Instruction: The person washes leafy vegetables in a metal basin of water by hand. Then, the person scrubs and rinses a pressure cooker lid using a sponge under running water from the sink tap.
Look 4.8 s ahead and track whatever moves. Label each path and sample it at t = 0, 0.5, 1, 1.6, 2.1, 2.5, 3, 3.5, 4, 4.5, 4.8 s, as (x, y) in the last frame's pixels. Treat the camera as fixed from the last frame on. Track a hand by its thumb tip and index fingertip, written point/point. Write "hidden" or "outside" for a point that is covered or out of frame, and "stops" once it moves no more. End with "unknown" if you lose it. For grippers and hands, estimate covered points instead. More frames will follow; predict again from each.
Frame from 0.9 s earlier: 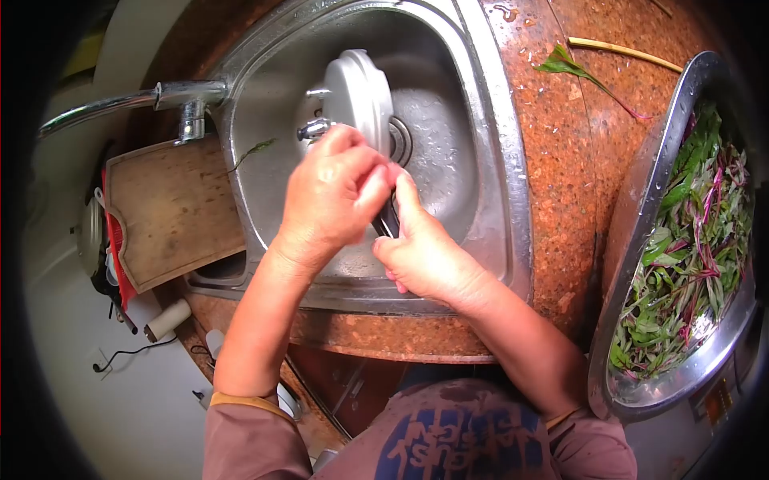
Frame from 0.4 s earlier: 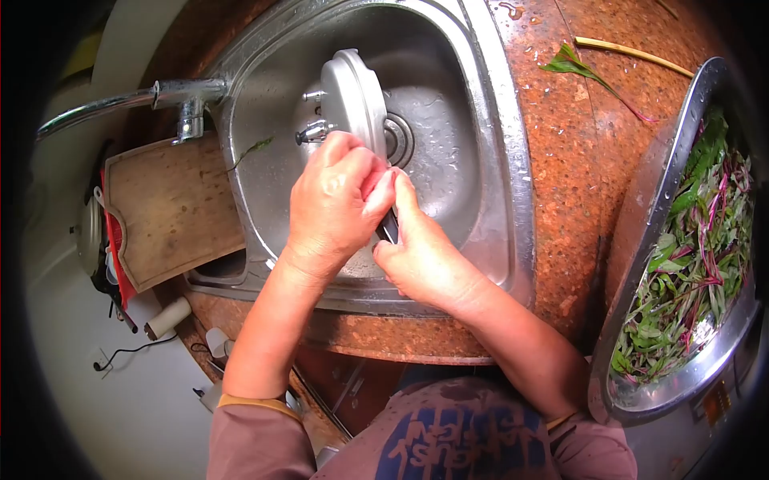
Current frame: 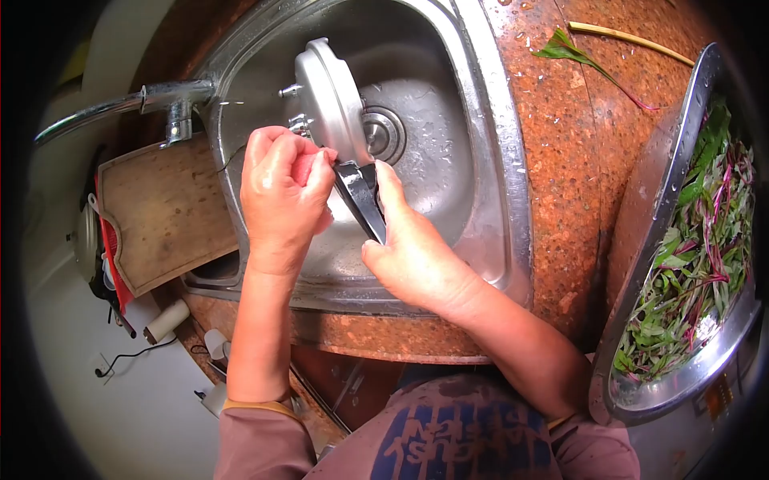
silver pressure cooker lid with black handle: (333, 108) (328, 107) (335, 103) (332, 111) (346, 110) (353, 119) (339, 121) (325, 122) (300, 131) (288, 134) (293, 132)
pink sponge cloth: (320, 216) (323, 169) (327, 173) (331, 177) (351, 185) (354, 176) (328, 214) (308, 203) (311, 195) (244, 197) (285, 180)
left hand: (325, 156)/(310, 156) (334, 161)/(324, 157) (375, 173)/(370, 168) (350, 168)/(346, 165) (369, 169)/(363, 164) (360, 178)/(354, 177) (326, 145)/(319, 148) (305, 140)/(298, 142) (332, 207)/(327, 204) (268, 193)/(269, 186) (314, 192)/(312, 178)
right hand: (374, 242)/(390, 163) (376, 242)/(391, 164) (368, 235)/(386, 162) (372, 241)/(392, 162) (371, 236)/(394, 158) (366, 238)/(381, 167) (366, 244)/(368, 176) (359, 243)/(355, 182) (362, 230)/(342, 194) (352, 244)/(338, 197) (353, 242)/(337, 194)

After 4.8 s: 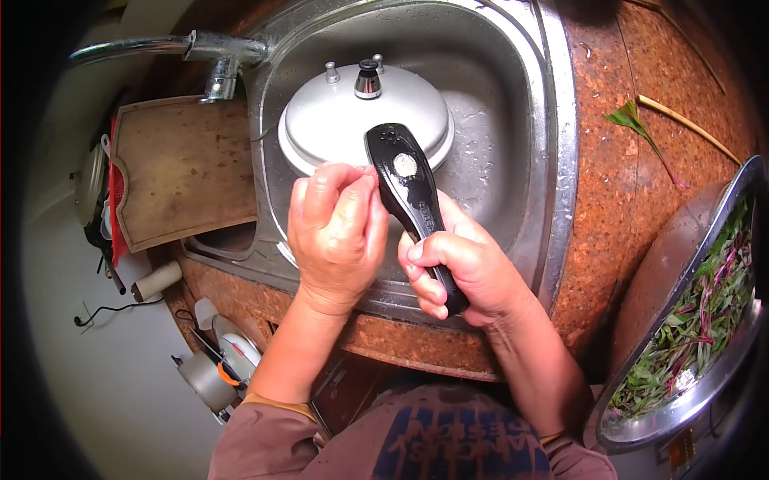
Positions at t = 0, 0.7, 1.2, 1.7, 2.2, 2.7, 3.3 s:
silver pressure cooker lid with black handle: (368, 125) (373, 122) (357, 116) (356, 95) (334, 74) (352, 69) (397, 54)
pink sponge cloth: (367, 178) (374, 159) (395, 180) (359, 268) (359, 268) (359, 268) hidden
left hand: (371, 190)/(375, 176) (367, 160)/(372, 152) (385, 173)/(386, 169) (265, 177)/(234, 141) (220, 128)/(215, 110) (279, 103)/(263, 99) (306, 102)/(383, 89)
right hand: (413, 252)/(394, 197) (398, 267)/(415, 193) (397, 271)/(419, 188) (405, 265)/(429, 172) (403, 272)/(417, 161) (399, 261)/(428, 163) (401, 245)/(452, 151)

